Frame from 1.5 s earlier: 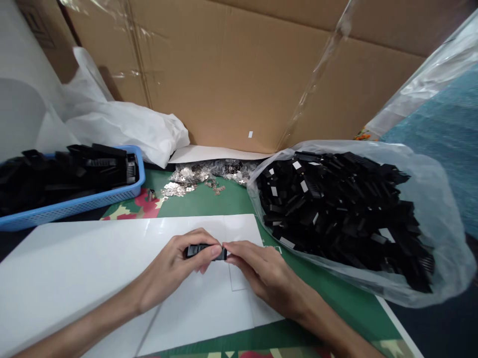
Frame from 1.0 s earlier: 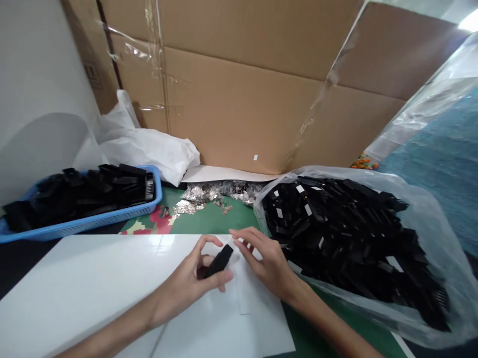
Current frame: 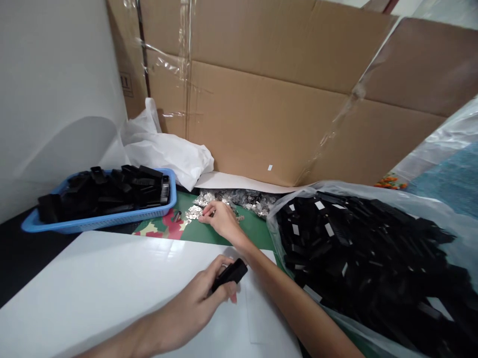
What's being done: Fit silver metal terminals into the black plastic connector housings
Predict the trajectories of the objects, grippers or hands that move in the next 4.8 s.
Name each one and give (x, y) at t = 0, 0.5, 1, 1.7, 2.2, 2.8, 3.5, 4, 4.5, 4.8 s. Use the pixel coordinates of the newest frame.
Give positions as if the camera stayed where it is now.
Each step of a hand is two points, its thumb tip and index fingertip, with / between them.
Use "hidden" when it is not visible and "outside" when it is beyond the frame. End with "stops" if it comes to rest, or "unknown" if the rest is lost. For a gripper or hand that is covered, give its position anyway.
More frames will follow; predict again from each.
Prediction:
black plastic connector housing: (229, 275) (225, 269) (218, 266) (233, 292) (236, 302) (230, 289) (239, 302) (236, 296) (239, 302) (238, 300)
small silver metal terminal: hidden hidden (254, 275) (254, 284) (251, 287) hidden hidden hidden hidden hidden
left hand: (237, 280)/(237, 283) (236, 278)/(225, 259) (238, 275)/(233, 249) (236, 298)/(242, 287) (236, 304)/(240, 293) (231, 291)/(232, 281) (235, 304)/(245, 296) (233, 297)/(242, 294) (237, 302)/(245, 299) (237, 301)/(243, 297)
right hand: (200, 220)/(204, 216) (224, 227)/(222, 229) (259, 278)/(254, 267) (258, 282)/(260, 264) (256, 285)/(255, 280) (254, 281)/(246, 269) (254, 288)/(254, 301) (250, 287)/(251, 294) (250, 292)/(253, 298) (255, 289)/(255, 296)

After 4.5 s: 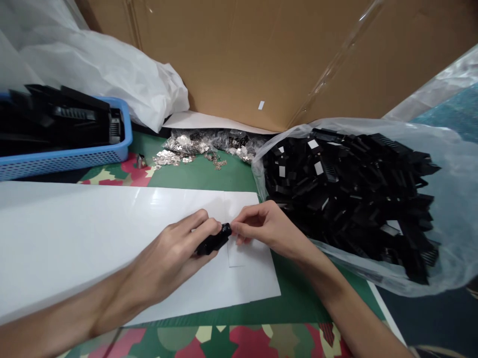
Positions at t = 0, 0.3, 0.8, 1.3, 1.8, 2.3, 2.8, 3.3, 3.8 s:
black plastic connector housing: (214, 240) (212, 238) (213, 239) (213, 238) (211, 239) (210, 238) (209, 242) (207, 236) (203, 216)
left hand: (212, 240)/(220, 236) (212, 239)/(217, 235) (214, 240)/(218, 237) (211, 240)/(219, 236) (211, 240)/(216, 237) (212, 240)/(215, 235) (207, 243)/(217, 236) (213, 238)/(207, 233) (221, 214)/(203, 215)
right hand: (225, 230)/(229, 234) (230, 227)/(231, 233) (229, 228)/(232, 234) (228, 228)/(231, 235) (226, 226)/(230, 233) (227, 225)/(230, 234) (226, 229)/(228, 235) (231, 226)/(226, 226) (229, 225)/(218, 207)

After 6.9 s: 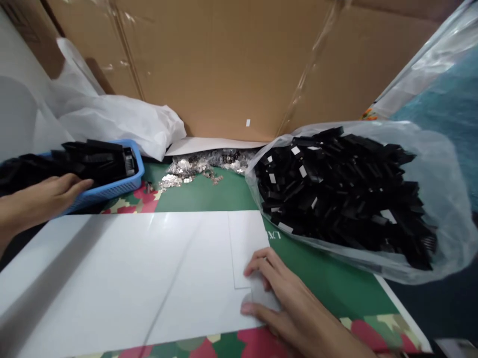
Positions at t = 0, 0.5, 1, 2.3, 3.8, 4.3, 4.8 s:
black plastic connector housing: hidden hidden (165, 199) hidden (220, 248) (220, 248) (215, 241)
small white label sticker: hidden hidden hidden (230, 232) (220, 247) (220, 248) (215, 241)
right hand: (250, 312)/(247, 287) (251, 305)/(251, 304) (252, 307)/(248, 312) (234, 234)/(225, 230) (226, 255)/(219, 245) (227, 257)/(214, 242) (219, 189)/(218, 186)

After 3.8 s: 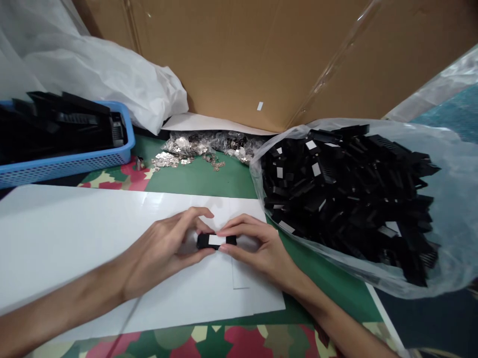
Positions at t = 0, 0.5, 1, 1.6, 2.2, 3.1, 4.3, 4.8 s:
black plastic connector housing: (217, 241) (217, 241) (212, 232) (210, 220) (210, 229) (207, 228) (206, 252) (205, 252)
small silver metal terminal: hidden hidden hidden hidden (244, 213) (232, 223) (230, 238) hidden
small white label sticker: (217, 240) (217, 240) (212, 232) (205, 221) (213, 233) hidden hidden hidden
left hand: (211, 246)/(213, 219) (210, 244)/(214, 225) (205, 236)/(219, 222) (199, 226)/(216, 208) (205, 236)/(216, 223) (206, 234)/(213, 220) (208, 253)/(230, 237) (208, 254)/(232, 242)
right hand: (222, 249)/(216, 237) (224, 252)/(211, 233) (220, 174)/(220, 171) (226, 178)/(226, 182) (246, 212)/(243, 211) (235, 230)/(231, 221) (230, 252)/(236, 213) (228, 254)/(228, 224)

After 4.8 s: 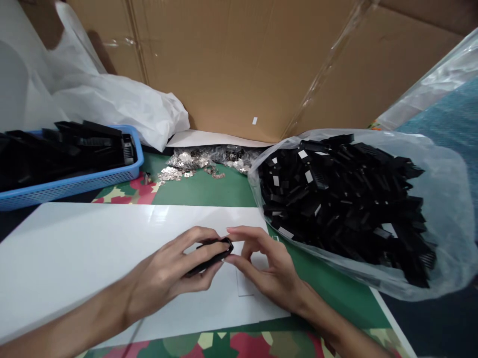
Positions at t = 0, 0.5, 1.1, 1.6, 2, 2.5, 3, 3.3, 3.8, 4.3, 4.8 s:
black plastic connector housing: (209, 257) (204, 240) (206, 244) (205, 242) (205, 258) (210, 256) (209, 258) (210, 252) (198, 233) (202, 231) (208, 245)
small silver metal terminal: hidden hidden hidden hidden hidden hidden hidden hidden (202, 178) (229, 228) (227, 232)
left hand: (212, 259)/(233, 246) (216, 238)/(222, 238) (216, 241)/(225, 241) (213, 241)/(222, 246) (215, 253)/(225, 226) (220, 260)/(213, 244) (218, 259)/(215, 249) (217, 254)/(214, 245) (203, 216)/(198, 224) (216, 238)/(219, 225) (211, 250)/(223, 233)
right hand: (230, 259)/(229, 230) (230, 251)/(223, 227) (236, 253)/(224, 228) (239, 252)/(217, 237) (221, 197)/(214, 189) (175, 176)/(175, 171) (168, 176)/(167, 172) (169, 170)/(168, 175) (200, 181)/(202, 182) (232, 228)/(228, 225) (227, 232)/(231, 224)

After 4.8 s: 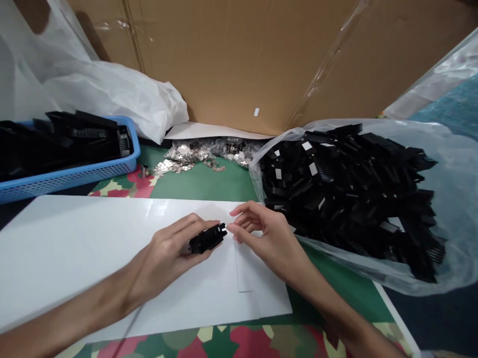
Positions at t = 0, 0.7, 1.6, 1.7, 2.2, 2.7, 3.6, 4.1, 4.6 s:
black plastic connector housing: (208, 239) (205, 245) (213, 254) (215, 255) (209, 242) (203, 219) (204, 221) (213, 246) (213, 248)
left hand: (210, 244)/(223, 227) (205, 249)/(221, 228) (203, 257)/(224, 232) (204, 260)/(226, 234) (209, 246)/(220, 226) (215, 214)/(209, 221) (217, 217)/(209, 226) (209, 246)/(222, 235) (205, 250)/(220, 240)
right hand: (227, 225)/(231, 217) (226, 233)/(223, 228) (226, 240)/(230, 243) (227, 242)/(230, 246) (237, 227)/(228, 235) (225, 229)/(224, 207) (226, 239)/(224, 216) (232, 228)/(224, 227) (227, 233)/(226, 236)

